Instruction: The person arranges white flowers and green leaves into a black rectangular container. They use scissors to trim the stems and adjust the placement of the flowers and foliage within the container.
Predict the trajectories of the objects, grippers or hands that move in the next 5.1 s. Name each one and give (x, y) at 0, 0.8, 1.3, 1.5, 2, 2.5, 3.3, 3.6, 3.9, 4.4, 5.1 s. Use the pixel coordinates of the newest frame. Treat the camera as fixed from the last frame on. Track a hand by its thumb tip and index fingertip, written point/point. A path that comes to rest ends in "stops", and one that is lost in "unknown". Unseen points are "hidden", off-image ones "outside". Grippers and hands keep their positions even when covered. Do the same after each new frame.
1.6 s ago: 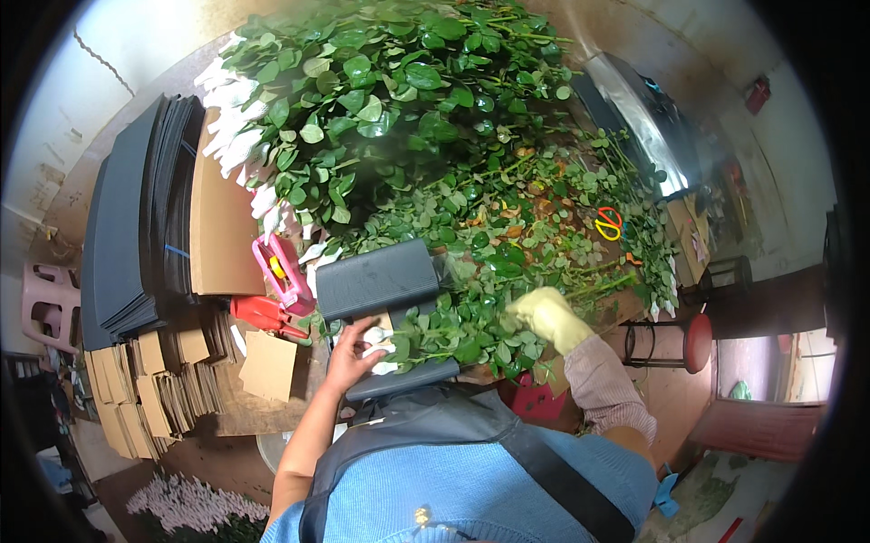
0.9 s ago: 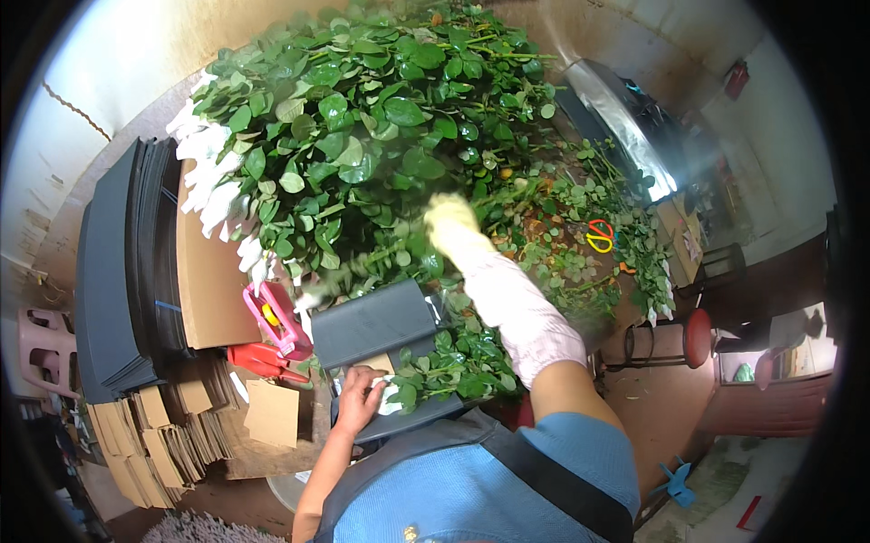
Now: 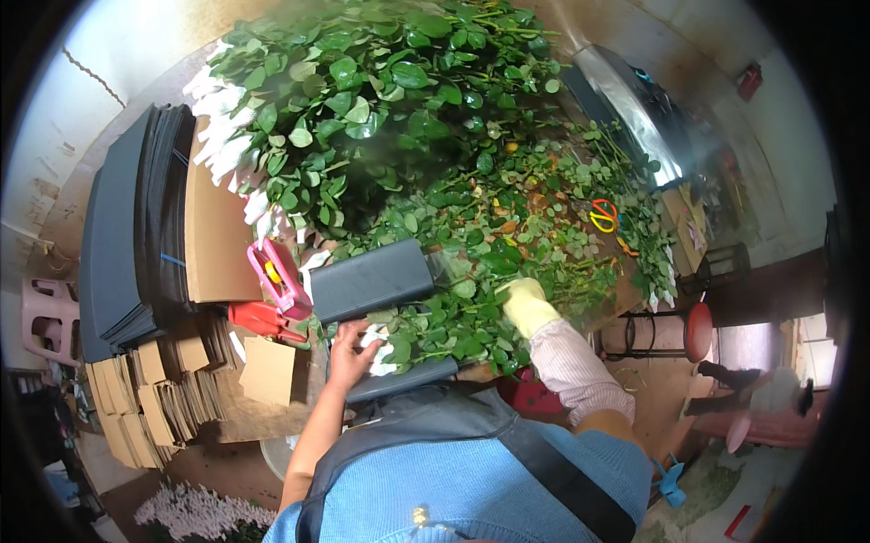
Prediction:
leafy long-stemmed rose: hidden (465, 184) (407, 226) (407, 226) (407, 226) (407, 226) hidden hidden hidden hidden hidden
leafy long-stemmed rose: hidden hidden hidden (363, 77) (366, 60) (430, 99) (465, 220) (462, 295) (462, 295) (487, 282) (477, 288)
white mesh bud sleeve: hidden hidden hidden hidden hidden (257, 147) (318, 235) (362, 322) (362, 322) (370, 318) (360, 323)
left hand: (379, 344)/(365, 322) (378, 349)/(366, 328) (379, 343)/(365, 319) (380, 345)/(365, 322) (384, 347)/(369, 325) (386, 345)/(371, 320) (377, 345)/(363, 324) (380, 339)/(371, 324) (383, 338)/(369, 324) (370, 316)/(364, 324) (366, 318)/(363, 331)
right hand: (513, 304)/(513, 302) (496, 198)/(491, 183) (462, 204)/(451, 180) (403, 105)/(387, 71) (446, 29)/(445, 35) (563, 73)/(552, 52) (588, 217)/(564, 196) (556, 273)/(541, 253) (433, 317)/(427, 295) (395, 314)/(404, 303) (395, 320)/(406, 304)

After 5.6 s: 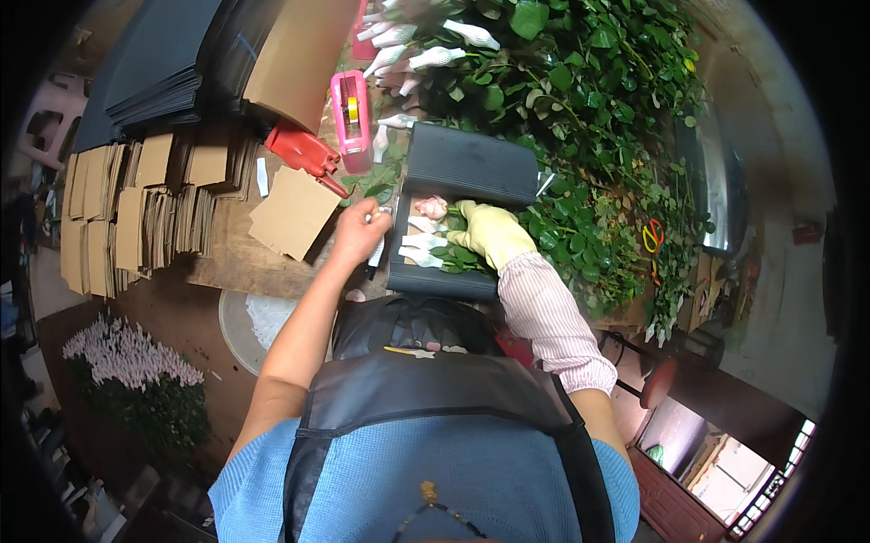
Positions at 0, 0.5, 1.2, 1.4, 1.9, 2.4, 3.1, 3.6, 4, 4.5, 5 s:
white mesh bud sleeve: (379, 217) (383, 213) (380, 213) (377, 196) (375, 220) (342, 237) (388, 283) hidden hidden hidden hidden
left hand: (393, 212)/(379, 220) (416, 218)/(415, 229) (412, 209)/(411, 220) (367, 196)/(368, 213) (426, 242)/(409, 236) (366, 228)/(360, 237) (390, 235)/(394, 247) (356, 290)/(348, 277) (398, 257)/(410, 200) (403, 260)/(414, 202) (423, 266)/(409, 206)
right hand: (450, 231)/(461, 208) (450, 229)/(463, 212) (450, 227)/(460, 213) (454, 228)/(463, 213) (453, 248)/(447, 235) (448, 248)/(453, 241) (446, 262)/(445, 247) (437, 243)/(440, 250) (450, 258)/(445, 255) (432, 263)/(431, 258) (446, 253)/(443, 241)

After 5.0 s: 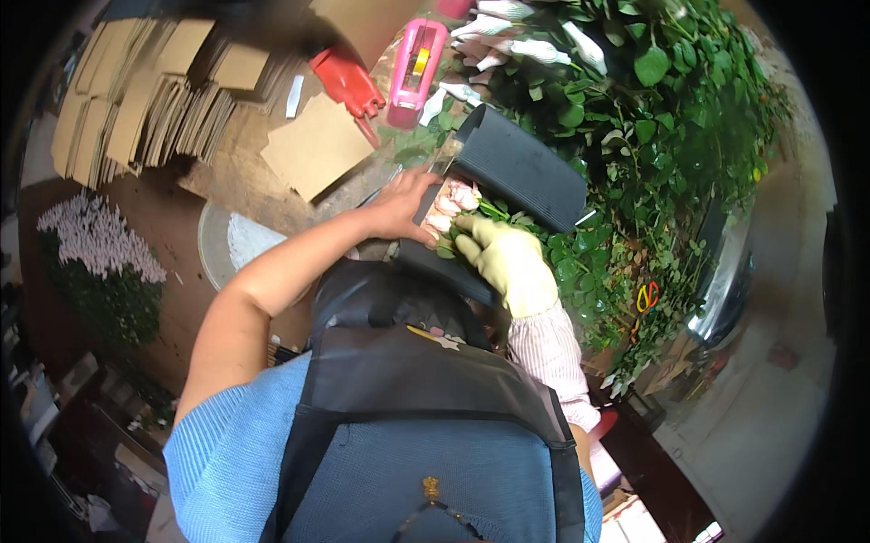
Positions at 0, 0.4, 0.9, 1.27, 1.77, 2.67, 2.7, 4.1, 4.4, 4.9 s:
black corrugated wrapping sheet: (514, 182) (514, 182) (514, 182) (514, 182) (514, 182) (514, 182) (514, 182) (514, 182) (514, 182) (542, 152)
left hand: (431, 244)/(438, 179) (434, 245)/(446, 191) (442, 237)/(448, 193) (446, 230)/(449, 196) (451, 233)/(451, 217) (459, 221)/(457, 202) (458, 220)/(457, 202) (442, 204)/(432, 178) (444, 202)/(435, 175) (441, 195)/(431, 169)
right hand: (461, 242)/(462, 229) (456, 235)/(460, 228) (452, 237)/(458, 227) (460, 223)/(470, 210) (485, 234)/(479, 223) (466, 224)/(470, 213) (470, 224)/(477, 210) (474, 209)/(461, 187) (469, 206)/(467, 191) (598, 223)/(597, 201)

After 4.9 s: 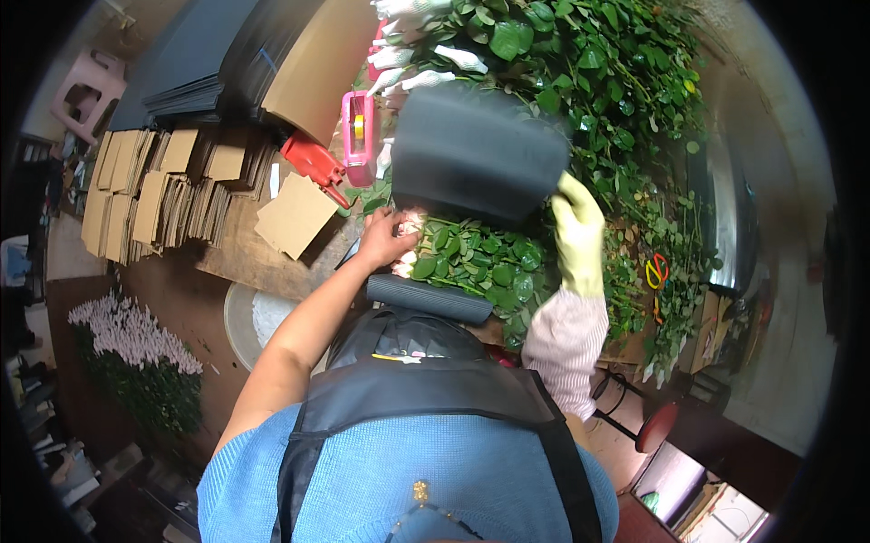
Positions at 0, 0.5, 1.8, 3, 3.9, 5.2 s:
black corrugated wrapping sheet: (476, 166) (435, 254) (458, 222) (445, 235) stops
small brown cardboard square: (296, 214) (296, 214) (296, 229) (413, 243) (415, 232) (415, 232)
leafy long-stemmed rose: hidden hidden hidden (553, 117) (544, 128) (487, 298)
left hand: (416, 238)/(404, 219) (400, 249)/(397, 226) (440, 265)/(462, 238) (405, 261)/(409, 249) (401, 259)/(409, 247) (400, 278)/(407, 263)
right hand: (546, 206)/(536, 186) (449, 276)/(447, 237) (326, 225)/(320, 207) (541, 141)/(553, 114) (573, 147)/(564, 135) (518, 132)/(531, 104)

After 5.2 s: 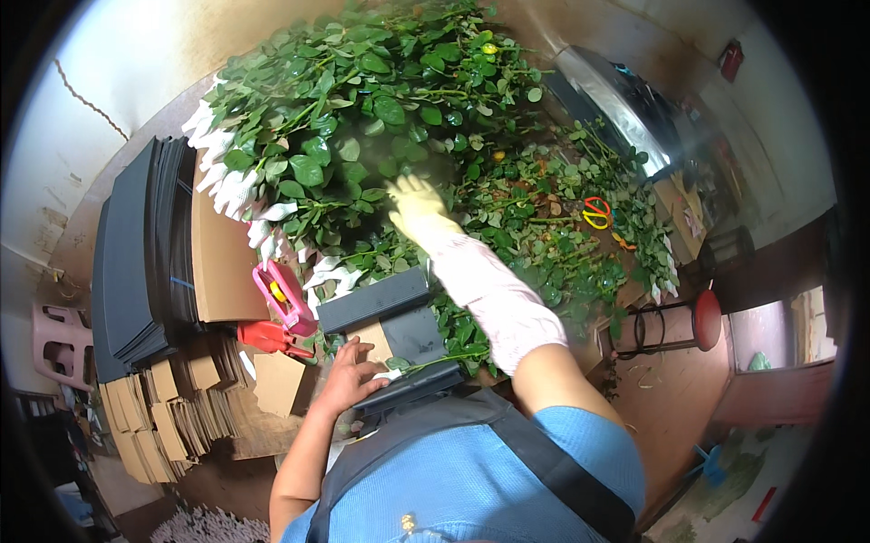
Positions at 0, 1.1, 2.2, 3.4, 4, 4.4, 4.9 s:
leafy long-stemmed rose: (394, 206) (466, 318) (461, 335) stops
leafy long-stemmed rose: hidden hidden hidden (327, 104) (422, 159) (462, 307) (417, 231)
left hand: (383, 386)/(381, 371) (383, 382)/(378, 362) (389, 374)/(386, 365) (384, 368)/(381, 351) (381, 360)/(379, 352) (380, 359)/(364, 336) (386, 359)/(377, 350)
right hand: (388, 213)/(381, 182) (468, 272)/(461, 260) (448, 210)/(437, 201) (342, 115)/(319, 97) (380, 188)/(362, 181) (451, 307)/(443, 306) (445, 236)/(416, 219)

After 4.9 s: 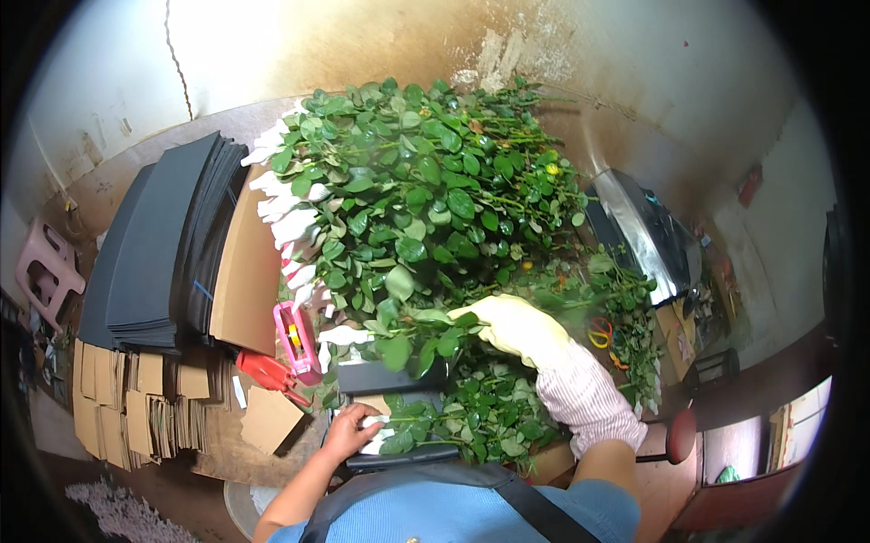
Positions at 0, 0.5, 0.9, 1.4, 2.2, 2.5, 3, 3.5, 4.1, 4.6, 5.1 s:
leafy long-stemmed rose: (455, 323) (439, 331) (439, 331) (439, 331) hidden hidden hidden hidden hidden hidden hidden
leafy long-stemmed rose: (401, 170) (390, 158) (469, 385) (472, 407) (472, 407) (472, 407) (472, 407) (472, 407) hidden hidden hidden
leafy long-stemmed rose: hidden hidden hidden hidden (409, 275) (459, 272) (462, 278) (488, 300) (448, 301) (461, 385) (474, 389)
left hand: (382, 426)/(375, 416) (384, 428)/(376, 418) (380, 424)/(370, 401) (381, 428)/(373, 401) (377, 425)/(374, 404) (382, 419)/(379, 398) (383, 418)/(380, 397) (386, 418)/(383, 397) (386, 419)/(377, 392) (390, 418)/(388, 407) (378, 396)/(372, 394)
right hand: (480, 334)/(458, 313) (409, 161)/(406, 158) (490, 377)/(489, 381) (402, 217)/(396, 204) (416, 293)/(401, 280) (446, 250)/(443, 250) (458, 278)/(461, 261) (489, 303)/(498, 295) (490, 303)/(460, 288) (488, 398)/(472, 372) (405, 393)/(414, 385)

